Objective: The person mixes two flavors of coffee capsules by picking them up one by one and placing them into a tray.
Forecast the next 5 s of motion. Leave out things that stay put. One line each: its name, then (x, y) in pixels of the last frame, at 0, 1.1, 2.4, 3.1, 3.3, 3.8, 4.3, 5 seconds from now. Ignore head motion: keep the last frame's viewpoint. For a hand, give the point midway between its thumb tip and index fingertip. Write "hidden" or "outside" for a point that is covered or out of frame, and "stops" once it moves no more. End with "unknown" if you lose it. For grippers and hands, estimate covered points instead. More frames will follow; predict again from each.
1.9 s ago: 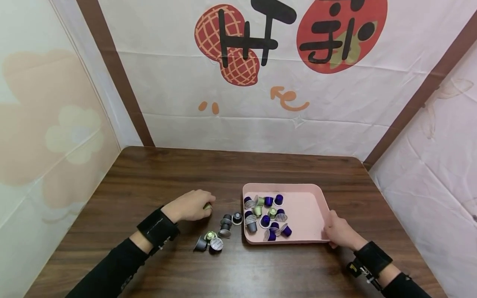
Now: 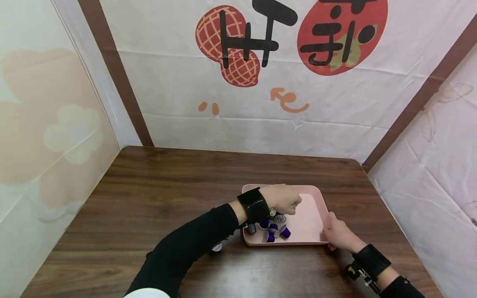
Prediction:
light green coffee capsule: (293, 206) (303, 237) stops
dark gray coffee capsule: hidden hidden (226, 217) (223, 210) (222, 206) (227, 199) (243, 194) (279, 198)
left hand: (283, 210) (275, 202) (218, 221) (215, 213) (214, 209) (219, 204) (236, 199) (269, 202)

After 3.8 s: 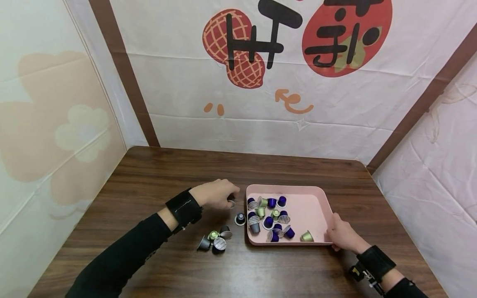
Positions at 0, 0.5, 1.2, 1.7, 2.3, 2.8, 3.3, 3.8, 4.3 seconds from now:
dark gray coffee capsule: (232, 199) (248, 194) (283, 198) (301, 210) (300, 224) stops
blue-gray coffee capsule: (204, 244) (204, 244) (204, 244) (204, 244) (204, 244) (204, 244) (204, 244) (205, 235) (203, 221)
left hand: (224, 203) (241, 198) (273, 202) (290, 212) (283, 209) (233, 206) (206, 233) (200, 238) (196, 224)

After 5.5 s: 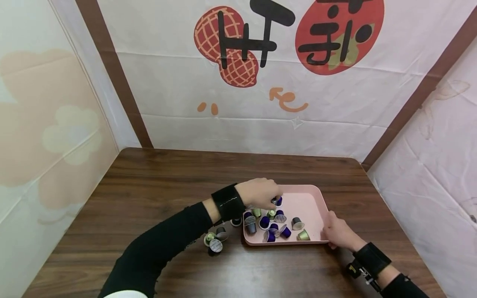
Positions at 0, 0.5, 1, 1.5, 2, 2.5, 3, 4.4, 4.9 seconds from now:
blue-gray coffee capsule: (274, 199) (290, 202) (291, 197) stops
blue-gray coffee capsule: (236, 221) (236, 221) (236, 221) (236, 221) (236, 221) (236, 218) (236, 210) (236, 195) (262, 196)
left hand: (265, 205) (278, 207) (283, 206) (251, 196) (224, 212) (227, 218) (229, 219) (230, 200) (255, 200)

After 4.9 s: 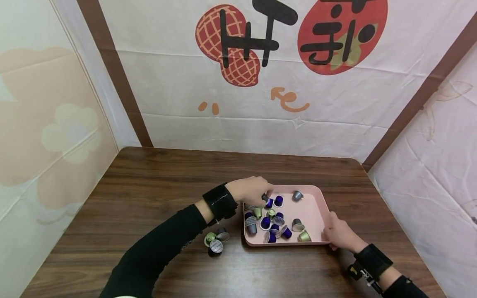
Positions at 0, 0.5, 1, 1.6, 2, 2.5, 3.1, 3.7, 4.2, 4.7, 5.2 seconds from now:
blue-gray coffee capsule: (265, 198) (285, 202) (292, 204) (317, 221) stops
light green coffee capsule: (210, 239) (210, 239) (210, 239) (210, 239) (210, 239) (210, 239) (211, 239) (207, 234) (215, 215) (247, 197) (274, 195)
left hand: (256, 201) (275, 203) (280, 206) (263, 197) (227, 211) (204, 231) (203, 242) (199, 236) (210, 217) (240, 201) (266, 198)

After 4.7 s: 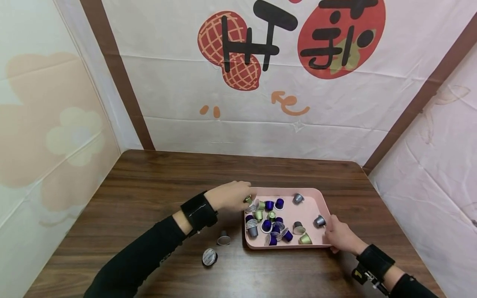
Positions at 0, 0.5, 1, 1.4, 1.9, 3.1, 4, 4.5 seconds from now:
light green coffee capsule: (248, 199) (275, 198) (288, 203) (296, 219) stops
dark purple coffee capsule: (209, 257) (209, 257) (209, 257) (209, 257) (209, 257) (211, 256) (203, 237) (214, 207)
left hand: (241, 203) (267, 200) (279, 205) (281, 205) (250, 200) (210, 248) (198, 241) (210, 214)

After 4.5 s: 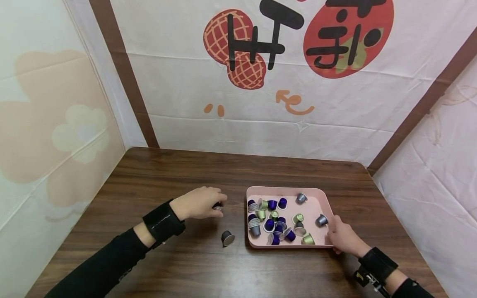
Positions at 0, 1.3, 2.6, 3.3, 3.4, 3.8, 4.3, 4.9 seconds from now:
dark purple coffee capsule: (218, 205) (283, 202) (294, 205) stops
dark gray coffee capsule: (227, 238) (227, 238) (227, 238) (227, 238) (227, 238) (230, 235) (227, 236) (216, 222)
left hand: (213, 212) (275, 207) (263, 203) (224, 221) (223, 225) (223, 237) (219, 238) (208, 224)

